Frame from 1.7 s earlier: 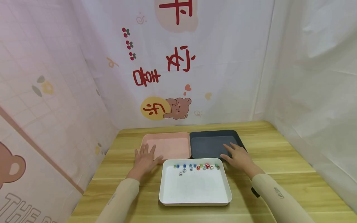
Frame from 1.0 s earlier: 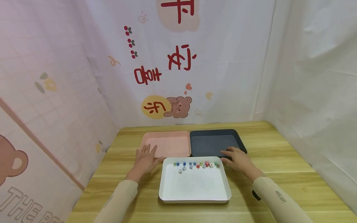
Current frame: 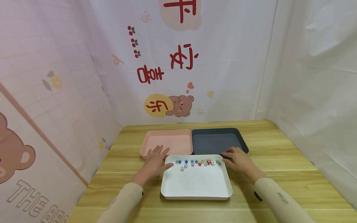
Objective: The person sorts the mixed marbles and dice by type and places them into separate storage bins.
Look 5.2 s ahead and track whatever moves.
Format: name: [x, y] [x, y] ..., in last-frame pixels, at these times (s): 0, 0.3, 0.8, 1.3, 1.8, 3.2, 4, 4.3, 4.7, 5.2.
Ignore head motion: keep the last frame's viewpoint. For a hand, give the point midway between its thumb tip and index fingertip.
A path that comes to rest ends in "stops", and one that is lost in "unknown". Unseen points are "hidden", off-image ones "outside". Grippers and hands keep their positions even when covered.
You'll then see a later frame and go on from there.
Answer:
small white die: [182, 169] [182, 169] [182, 169] [182, 169] [182, 169] [175, 156] [169, 143] stops
left hand: [171, 157] [174, 160] [180, 167] [181, 169] [182, 170] [175, 158] [169, 145] stops

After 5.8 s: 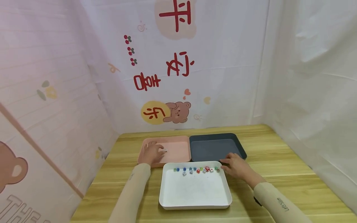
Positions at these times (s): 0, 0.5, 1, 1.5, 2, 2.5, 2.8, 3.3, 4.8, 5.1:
small white die: [184, 173] [184, 173] [184, 173] [184, 173] [184, 173] [184, 173] [184, 173] [184, 173] [179, 165] [176, 161]
left hand: [165, 151] [165, 150] [169, 155] [173, 163] [178, 170] [184, 173] [184, 174] [185, 175] [180, 167] [176, 163]

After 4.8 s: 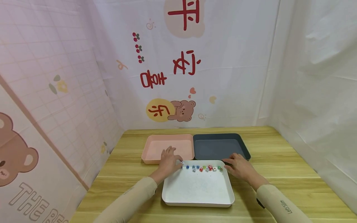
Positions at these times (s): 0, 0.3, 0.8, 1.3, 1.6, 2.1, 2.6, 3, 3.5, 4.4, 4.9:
small white die: [182, 163] [180, 159] [174, 155] [170, 151] [168, 149] [167, 149] [167, 150] [167, 151] hidden hidden [168, 151]
left hand: [183, 164] [180, 161] [174, 157] [170, 152] [168, 150] [167, 151] [168, 151] [168, 150] [169, 150] [183, 157] [190, 165]

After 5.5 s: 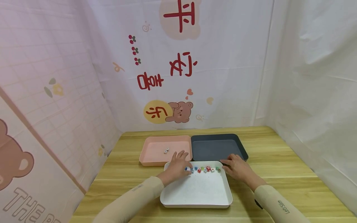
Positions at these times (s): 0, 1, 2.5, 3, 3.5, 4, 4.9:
small white die: [192, 172] [192, 171] [167, 150] [160, 151] stops
left hand: [192, 173] [192, 173] [167, 151] [160, 154] [162, 155] [162, 152] [164, 162]

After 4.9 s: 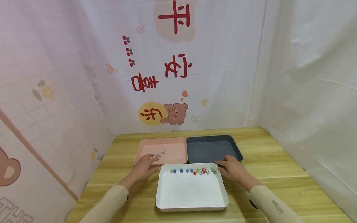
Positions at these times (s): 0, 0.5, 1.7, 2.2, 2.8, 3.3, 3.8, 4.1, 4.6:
blue glass marble: [175, 171] [175, 171] [175, 171] [175, 171] [175, 171] [175, 171] [177, 169] [180, 164] [188, 155]
left hand: [159, 165] [160, 172] [161, 176] stops
right hand: [218, 166] [218, 166] [195, 160] [179, 168] [175, 174] [177, 176] [178, 174] [181, 167] [190, 157]

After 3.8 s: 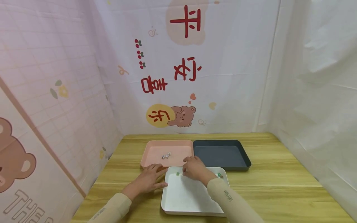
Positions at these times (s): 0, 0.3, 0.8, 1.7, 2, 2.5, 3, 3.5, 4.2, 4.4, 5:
blue glass marble: [184, 172] [187, 166] [195, 157] [216, 151] [215, 153] [211, 153] [211, 150] stops
right hand: [184, 176] [188, 169] [197, 159] [219, 153] [218, 155] [215, 155] [216, 154] [215, 151] [199, 150] [193, 153] [180, 172]

